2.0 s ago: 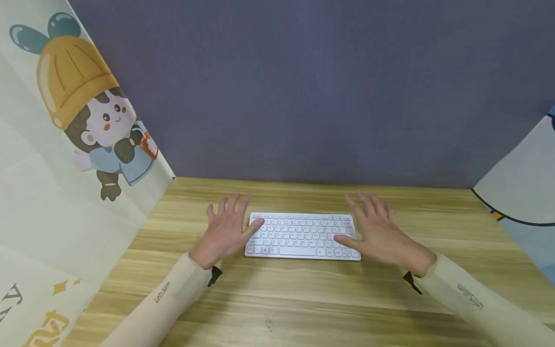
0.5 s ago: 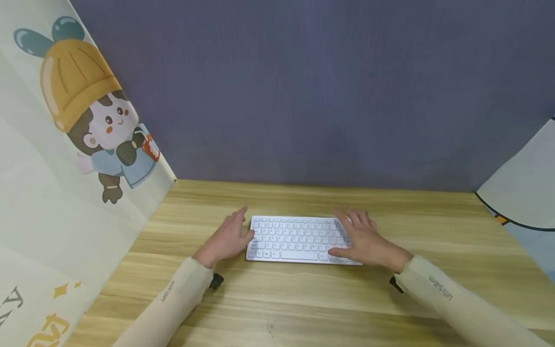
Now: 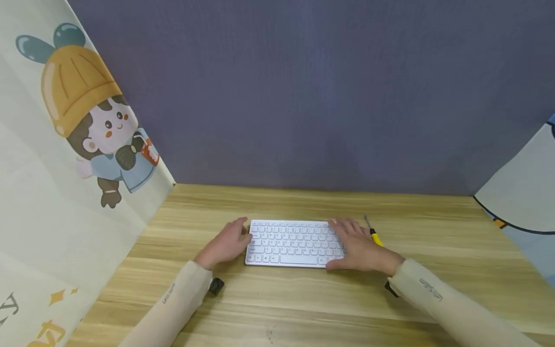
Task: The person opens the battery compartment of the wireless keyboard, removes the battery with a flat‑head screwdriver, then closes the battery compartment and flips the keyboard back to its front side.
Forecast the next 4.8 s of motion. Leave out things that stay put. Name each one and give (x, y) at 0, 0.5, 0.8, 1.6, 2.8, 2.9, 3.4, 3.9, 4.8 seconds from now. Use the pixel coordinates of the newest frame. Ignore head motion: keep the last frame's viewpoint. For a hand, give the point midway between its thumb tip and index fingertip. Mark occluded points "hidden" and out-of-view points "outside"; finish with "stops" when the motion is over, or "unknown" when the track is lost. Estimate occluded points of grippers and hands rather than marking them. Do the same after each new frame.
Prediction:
white wireless keyboard: (303, 244) (303, 244) (303, 243) (302, 240) (291, 222) (291, 222) (286, 214) (285, 211) (289, 210)
left hand: (250, 227) (251, 230) (252, 230) (252, 225) (247, 191) (248, 188) (251, 179) (261, 176) (275, 175)
right hand: (330, 245) (323, 245) (319, 245) (312, 244) (304, 231) (304, 230) (299, 226) (294, 225) (295, 215)

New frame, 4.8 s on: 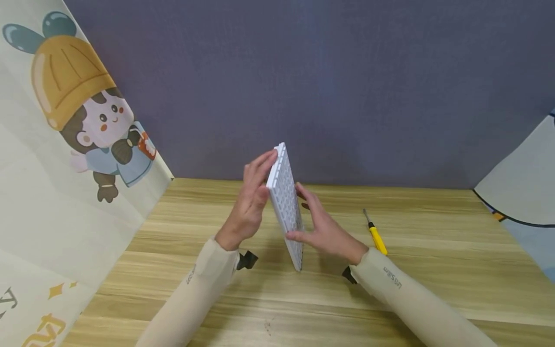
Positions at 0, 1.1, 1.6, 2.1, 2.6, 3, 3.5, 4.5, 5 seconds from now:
white wireless keyboard: (287, 205) (292, 206) (297, 205) (298, 205) (302, 205) (309, 205) (319, 206) (333, 216) (319, 222)
left hand: (272, 169) (287, 170) (296, 173) (296, 175) (296, 180) (304, 188) (315, 202) (321, 226) (310, 229)
right hand: (294, 210) (298, 191) (309, 175) (310, 174) (317, 169) (329, 166) (347, 170) (381, 189) (372, 202)

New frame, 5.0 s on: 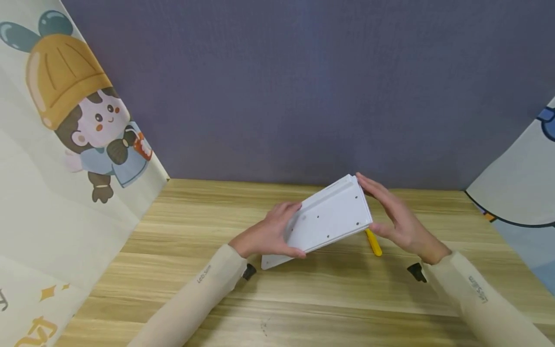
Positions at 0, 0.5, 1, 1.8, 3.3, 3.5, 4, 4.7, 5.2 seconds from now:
white wireless keyboard: (316, 222) (301, 229) (295, 235) (294, 240) stops
small white battery cover: hidden (335, 197) (328, 210) (326, 221) stops
left hand: (307, 230) (294, 234) (290, 239) (293, 245) (260, 242) stops
right hand: (367, 202) (356, 221) (349, 234) (345, 243) (329, 227) (326, 223) stops

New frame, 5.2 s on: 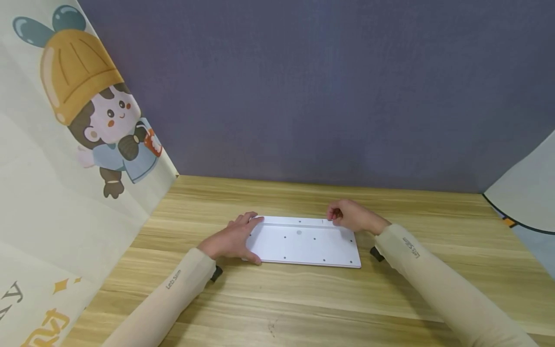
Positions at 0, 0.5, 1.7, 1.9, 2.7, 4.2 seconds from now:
yellow-handled screwdriver: (390, 249) (390, 249) (390, 249) (390, 249) (390, 249) (384, 236)
right hand: (336, 222) (334, 218) (338, 213) (337, 212) (339, 211) (387, 244)

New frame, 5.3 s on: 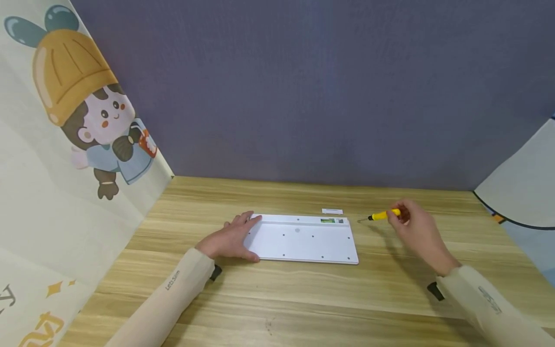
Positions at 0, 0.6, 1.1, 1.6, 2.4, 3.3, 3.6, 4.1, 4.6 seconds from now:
yellow-handled screwdriver: (375, 217) (354, 209) (346, 208) (341, 206) (349, 204) (358, 206) (359, 208) (368, 208) (375, 219)
right hand: (394, 214) (372, 202) (360, 201) (348, 197) (365, 192) (381, 202) (383, 205) (393, 202) (403, 227)

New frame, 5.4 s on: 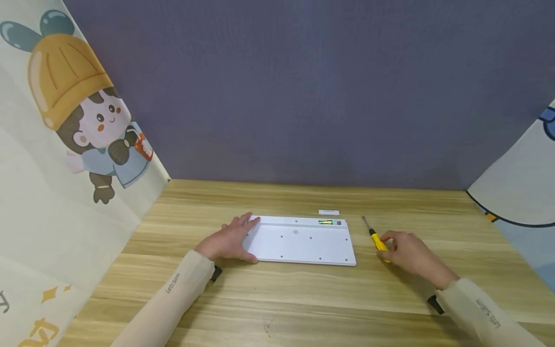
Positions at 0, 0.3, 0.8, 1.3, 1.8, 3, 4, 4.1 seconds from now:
yellow-handled screwdriver: (374, 235) (372, 235) (373, 221) stops
right hand: (384, 250) (384, 251) (382, 245) (361, 240) (349, 242) stops

